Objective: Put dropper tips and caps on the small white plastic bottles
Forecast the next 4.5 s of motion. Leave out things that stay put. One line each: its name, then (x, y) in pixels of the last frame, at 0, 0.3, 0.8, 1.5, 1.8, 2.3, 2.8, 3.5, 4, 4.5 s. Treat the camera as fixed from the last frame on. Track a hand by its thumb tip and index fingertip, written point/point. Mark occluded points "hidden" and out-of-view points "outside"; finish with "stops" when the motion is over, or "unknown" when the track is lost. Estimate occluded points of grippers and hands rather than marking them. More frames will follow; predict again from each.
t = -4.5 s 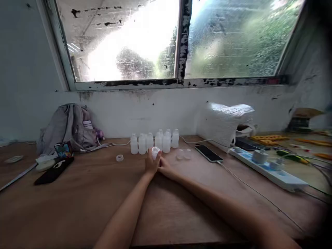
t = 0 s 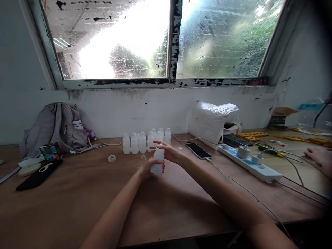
small white plastic bottle: (158, 163) (158, 156) (159, 157) (152, 156) (152, 155) (156, 155) (159, 156) (160, 156) (159, 157) (161, 160)
white collar with dropper tip: (160, 149) (159, 149) (157, 149) (155, 150) (156, 149) (159, 150) (162, 150) (164, 150) (165, 152) (168, 156)
clear plastic cap: hidden hidden hidden (178, 153) (178, 153) (175, 140) (169, 140) (166, 147) (167, 149) (170, 155)
left hand: (164, 161)/(166, 164) (165, 161)/(160, 156) (165, 165)/(163, 159) (155, 160)/(148, 153) (157, 160)/(150, 153) (161, 161)/(153, 152) (165, 161)/(156, 153) (165, 163)/(159, 153) (162, 163)/(158, 154) (164, 166)/(161, 155)
right hand: (157, 145)/(153, 143) (154, 147)/(154, 150) (156, 149)/(154, 148) (165, 137)/(162, 135) (180, 148)/(178, 144) (175, 137)/(176, 138) (169, 135)/(173, 139) (162, 143)/(167, 149) (164, 142)/(168, 149) (169, 148)/(168, 154)

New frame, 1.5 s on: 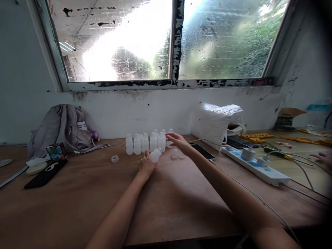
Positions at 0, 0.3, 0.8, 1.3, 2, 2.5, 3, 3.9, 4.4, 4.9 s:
small white plastic bottle: (155, 156) (155, 156) (159, 156) (162, 157) (163, 157) (162, 158) (164, 161) (164, 162) stops
white collar with dropper tip: (158, 151) (159, 150) (162, 151) (165, 151) (167, 151) (167, 153) (170, 157) (172, 159) (170, 161) (168, 159)
clear plastic cap: (181, 154) (181, 154) (178, 141) (172, 141) (169, 147) (170, 150) (173, 156) (174, 158) (172, 159) (171, 157)
left hand: (157, 161)/(151, 153) (160, 160)/(153, 154) (164, 162)/(156, 153) (168, 162)/(159, 154) (168, 163)/(162, 154) (165, 163)/(161, 155) (167, 167)/(164, 156) (168, 167)/(166, 157) (165, 170)/(163, 157) (165, 169)/(163, 156)
right hand: (168, 138)/(165, 136) (183, 149)/(181, 145) (178, 138)/(179, 139) (172, 136)/(176, 140) (165, 144)/(170, 149) (167, 142)/(171, 150) (172, 149)/(171, 154) (173, 151)/(174, 156) (171, 153)/(172, 159) (170, 152)/(170, 158)

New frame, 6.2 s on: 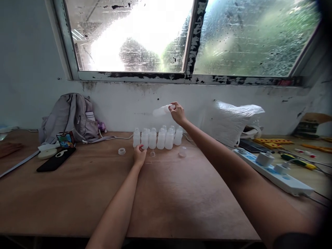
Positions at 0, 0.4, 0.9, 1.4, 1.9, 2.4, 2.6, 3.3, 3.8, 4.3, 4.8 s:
white screw collar ring: (122, 151) (122, 151) (122, 151) (132, 149) (142, 146) (151, 149) (153, 156) (153, 154) (154, 152) (157, 152) (157, 154)
clear dropper tip: (153, 154) (153, 154) (153, 154) (153, 154) (152, 155) (159, 148) (159, 148) (155, 152) stops
left hand: (145, 149)/(143, 146) (143, 151)/(142, 147) (140, 151)/(138, 147) (140, 153)/(139, 149) (146, 148)/(141, 143) (156, 152)/(153, 147) (158, 160)/(154, 155) (151, 147)/(153, 150) (155, 153)/(155, 150) (157, 153)/(156, 152) (157, 150)/(156, 152)
right hand: (170, 107)/(171, 105) (155, 123)/(154, 119) (154, 124)/(155, 126) (153, 136)/(149, 135) (153, 157)/(155, 155) (162, 149)/(160, 147) (162, 149)/(160, 147) (157, 154)/(154, 151) (159, 154)/(156, 150) (159, 154)/(157, 150) (159, 151)/(156, 153)

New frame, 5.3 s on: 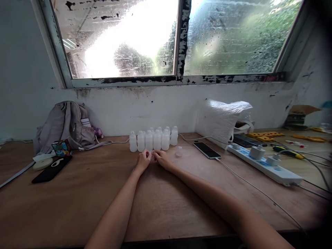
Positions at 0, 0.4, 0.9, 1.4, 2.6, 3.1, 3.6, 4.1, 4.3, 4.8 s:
white screw collar ring: (153, 156) (152, 155) (152, 155) (152, 157) (151, 156) (141, 160) (134, 159) (135, 160) (136, 160) (131, 150)
clear dropper tip: (154, 154) (153, 154) (153, 153) (153, 155) (152, 154) (141, 158) (134, 157) (135, 159) (137, 158) (129, 148)
small white plastic bottle: hidden hidden hidden hidden hidden hidden hidden (141, 127) (136, 119) (139, 155)
left hand: (151, 153)/(151, 155) (151, 153)/(150, 155) (151, 154)/(151, 155) (150, 155)/(151, 154) (154, 154)/(153, 154) (141, 158)/(141, 157) (135, 158)/(134, 156) (136, 159)/(135, 157) (136, 158)/(136, 156) (128, 149)/(128, 148)
right hand: (154, 153)/(152, 157) (153, 154)/(152, 156) (153, 154)/(151, 154) (154, 156)/(152, 152) (153, 152)/(154, 152) (147, 125)/(145, 125) (142, 133)/(142, 130) (141, 123)/(141, 123) (142, 116)/(142, 115) (137, 158)/(140, 148)

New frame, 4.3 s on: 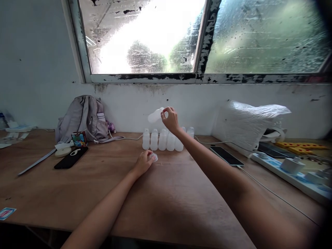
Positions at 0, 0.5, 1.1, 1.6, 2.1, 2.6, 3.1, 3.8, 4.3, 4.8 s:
white screw collar ring: (154, 158) (149, 147) (153, 150) (158, 149) (156, 150) (156, 152) (157, 151) (158, 152) (155, 151) (151, 154)
clear dropper tip: (154, 156) (148, 145) (151, 147) (157, 146) (155, 147) (155, 149) (156, 148) (156, 148) (153, 147) (148, 148)
small white plastic bottle: (156, 116) (157, 153) (156, 157) (159, 159) (158, 159) (157, 159) (157, 159) (161, 163) (159, 162) (158, 170)
left hand: (154, 156)/(153, 154) (147, 146)/(147, 145) (153, 149)/(152, 146) (157, 151)/(157, 144) (158, 154)/(157, 146) (157, 151)/(156, 149) (157, 150)/(154, 144) (160, 153)/(157, 149) (154, 145)/(157, 145) (158, 155)/(157, 156)
right hand: (163, 113)/(162, 112) (155, 156)/(158, 146) (154, 165)/(154, 154) (157, 166)/(155, 161) (156, 167)/(154, 162) (155, 169)/(153, 161) (155, 168)/(153, 161) (160, 167)/(158, 166) (156, 165)/(154, 163) (155, 172)/(152, 173)

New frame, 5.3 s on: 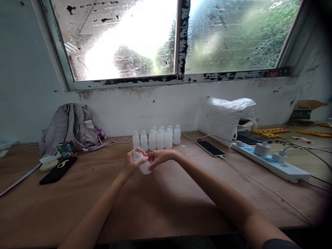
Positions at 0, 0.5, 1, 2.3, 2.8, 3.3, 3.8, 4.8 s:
white screw collar ring: (138, 156) (149, 158) (154, 161) (156, 161) (155, 161) (155, 159) (154, 164) hidden
clear dropper tip: (136, 154) (148, 155) (154, 157) (156, 157) hidden hidden hidden hidden
small white plastic bottle: (144, 165) (150, 169) (155, 172) (156, 172) (157, 173) (156, 172) (155, 175) (158, 172)
clear plastic cap: (182, 150) (182, 148) (161, 139) (155, 155) (155, 156) (154, 156) (153, 161) (159, 159)
left hand: (147, 157)/(146, 157) (157, 164)/(153, 157) (163, 174)/(159, 164) (164, 177)/(162, 165) (164, 177)/(162, 165) (162, 177)/(161, 166) (162, 179)/(162, 172) (166, 183)/(166, 169)
right hand: (154, 166)/(148, 161) (182, 150)/(179, 146) (166, 140)/(162, 137) (156, 156)/(153, 154) (155, 158)/(155, 156) (138, 148)/(146, 153) (137, 156)/(143, 157) (156, 153)/(156, 159)

